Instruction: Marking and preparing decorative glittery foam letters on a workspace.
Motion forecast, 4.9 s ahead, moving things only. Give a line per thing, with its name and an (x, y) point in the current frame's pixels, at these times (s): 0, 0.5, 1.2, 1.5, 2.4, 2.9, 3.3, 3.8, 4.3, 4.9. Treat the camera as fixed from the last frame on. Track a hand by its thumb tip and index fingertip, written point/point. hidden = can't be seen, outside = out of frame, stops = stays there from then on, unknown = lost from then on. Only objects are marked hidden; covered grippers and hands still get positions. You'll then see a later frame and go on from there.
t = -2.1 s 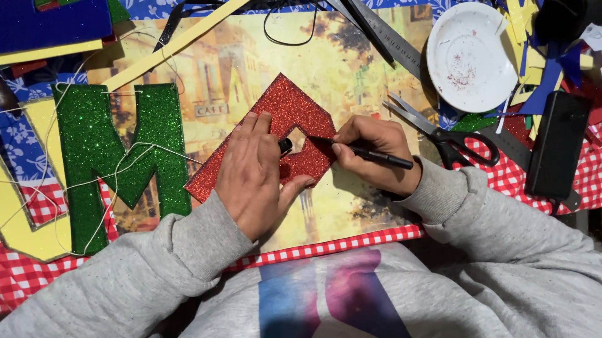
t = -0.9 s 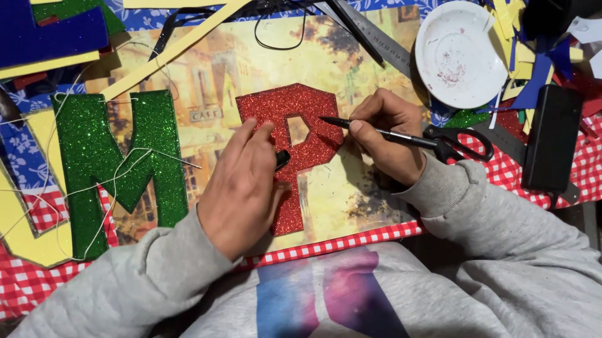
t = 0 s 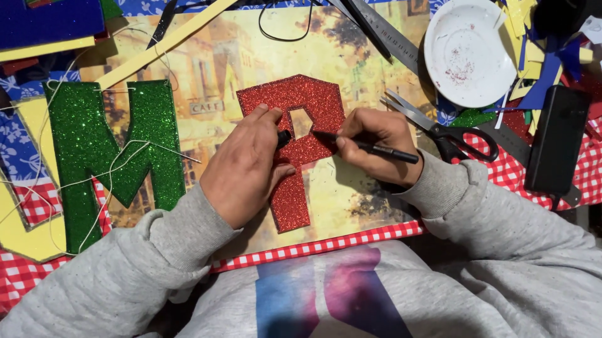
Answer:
red glitter foam letter P: (288, 150) (285, 149) (290, 153) (289, 153) (290, 153) (290, 153) (289, 152) (294, 149) (309, 171) (325, 169)
black marker pen: (365, 146) (391, 134) (348, 159) (348, 157) (343, 160) (343, 161) (368, 143) (400, 121) (413, 115) (403, 120)
black marker cap: (283, 137) (282, 138) (280, 147) (280, 146) (279, 147) (279, 147) (278, 146) (271, 124) (314, 197) (330, 225)
left hand: (291, 171)/(275, 111) (297, 171)/(271, 124) (305, 181)/(266, 141) (305, 184)/(267, 140) (304, 183)/(267, 143) (305, 183)/(267, 141) (305, 183)/(265, 140) (292, 168)/(257, 96) (292, 204)/(296, 179) (320, 242)/(315, 213)
right hand: (343, 143)/(349, 140) (366, 123)/(372, 124) (328, 153)/(331, 146) (326, 154)/(331, 147) (325, 156)/(329, 149) (324, 157)/(328, 148) (341, 143)/(344, 138) (381, 106)/(389, 104) (390, 97)/(398, 91) (375, 102)/(385, 101)

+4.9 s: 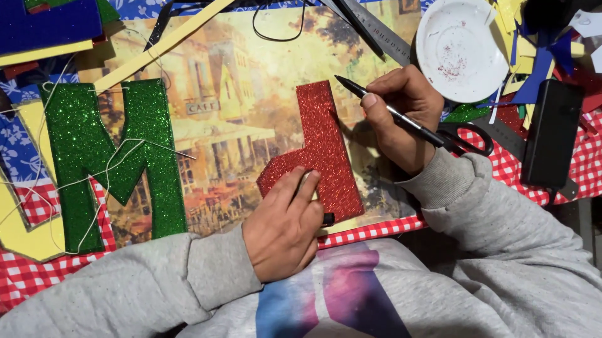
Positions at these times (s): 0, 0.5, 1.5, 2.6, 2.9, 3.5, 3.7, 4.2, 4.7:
red glitter foam letter P: (322, 164) (328, 158) (303, 136) stops
black marker pen: (395, 114) (373, 111) (329, 170) (330, 165) (330, 155) (328, 162) (327, 170) stops
black marker cap: (327, 219) (324, 215) (326, 222) (327, 223) (324, 220) (329, 231) stops
left hand: (318, 236)/(313, 207) (318, 226)/(306, 206) (312, 235)/(304, 211) (310, 241)/(301, 220) (314, 235)/(304, 213) (320, 247)/(309, 222) stops
right hand: (368, 97)/(378, 96) (347, 101)/(351, 98) (316, 168)/(315, 158) (314, 166)/(316, 160) (316, 154)/(318, 148) (311, 170)/(314, 164) stops

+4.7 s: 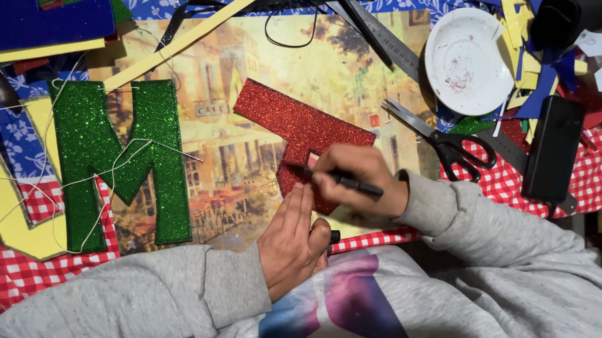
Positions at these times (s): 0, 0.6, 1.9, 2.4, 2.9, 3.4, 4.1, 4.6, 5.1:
red glitter foam letter P: (310, 141) (309, 141) (309, 141) (309, 141) (309, 142) (310, 144) (297, 185) (298, 178) (301, 176)
black marker pen: (336, 178) (337, 169) (339, 163) (338, 164) (340, 164) (365, 144) (424, 126) (364, 199) (383, 136)
black marker cap: (334, 237) (333, 236) (333, 237) (333, 237) (334, 237) (333, 234) (332, 223) stops
left hand: (324, 254)/(316, 228) (324, 254)/(314, 230) (323, 256)/(314, 230) (322, 254)/(315, 228) (323, 257)/(314, 230) (322, 253)/(316, 225) (322, 231)/(320, 210) (319, 223)/(313, 209) (318, 226)/(314, 210)
right hand: (320, 180)/(321, 174) (319, 178)/(322, 173) (324, 164)/(325, 158) (325, 160)/(325, 156) (326, 159)/(327, 156) (348, 141)/(349, 143) (415, 111)/(415, 109) (353, 196)/(352, 189) (372, 128)/(365, 121)

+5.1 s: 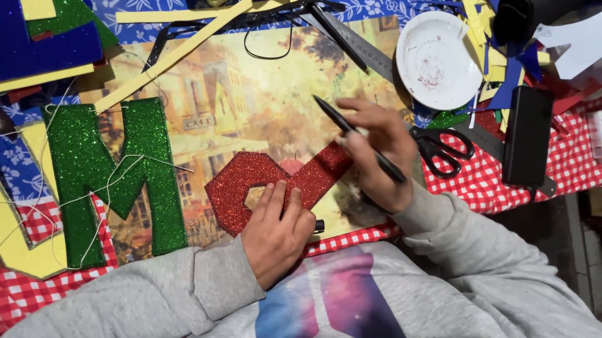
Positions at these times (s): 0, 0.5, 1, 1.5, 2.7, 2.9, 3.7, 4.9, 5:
black marker pen: (359, 139) (348, 202) (344, 197) (348, 194) (365, 183) (350, 195) (361, 186) (367, 182) (371, 177)
right hand: (348, 132)/(342, 125) (338, 197)/(340, 188) (329, 195)/(331, 189) (332, 194)/(335, 191) (345, 181)/(346, 181) (337, 190)/(339, 189) (351, 175)/(353, 177) (350, 173)/(356, 168) (351, 169)/(357, 167)

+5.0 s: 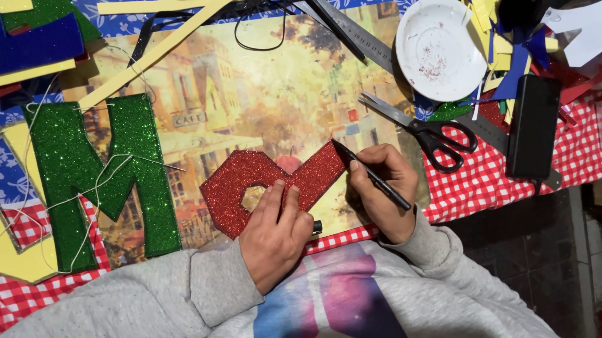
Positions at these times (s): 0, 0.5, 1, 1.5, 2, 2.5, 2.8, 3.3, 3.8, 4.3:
black marker pen: (372, 175) (371, 175) (372, 176) (366, 179) (358, 190) (365, 181) (362, 185) (342, 199) stops
right hand: (351, 167)/(357, 164) (351, 166)/(358, 162) (355, 164)/(361, 162) (350, 168)/(356, 166) (341, 176)/(347, 174) (342, 176)/(347, 172) (340, 175)/(346, 173) (330, 188)/(335, 181) (325, 193)/(331, 185) (321, 195)/(327, 187)

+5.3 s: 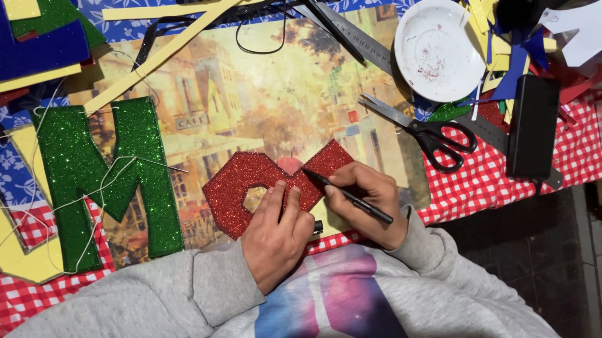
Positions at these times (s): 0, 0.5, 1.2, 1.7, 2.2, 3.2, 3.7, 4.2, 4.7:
red glitter foam letter P: (288, 183) (289, 184) (287, 175) (299, 175) (306, 170) (332, 190) (333, 192) (348, 208) (350, 208)
black marker pen: (347, 195) (359, 186) (427, 174) (416, 181) (391, 149) (309, 150) (311, 147) (304, 161) (306, 159)
black marker cap: (318, 226) (318, 226) (304, 199) (302, 215) (316, 196) (346, 205) stops
left hand: (304, 230)/(300, 218) (304, 229)/(298, 219) (299, 217)/(288, 195) (286, 235)/(280, 216) (314, 214)/(303, 184) (346, 232)/(325, 201) (346, 233)/(324, 203) (346, 233)/(329, 192) (345, 233)/(323, 202)
right hand: (335, 182)/(340, 176) (339, 178)/(344, 174) (414, 157)/(414, 144) (396, 173)/(399, 161) (368, 142)/(369, 124) (289, 158)/(288, 152) (289, 155)/(288, 149) (288, 164)/(285, 156) (287, 158)/(285, 152)

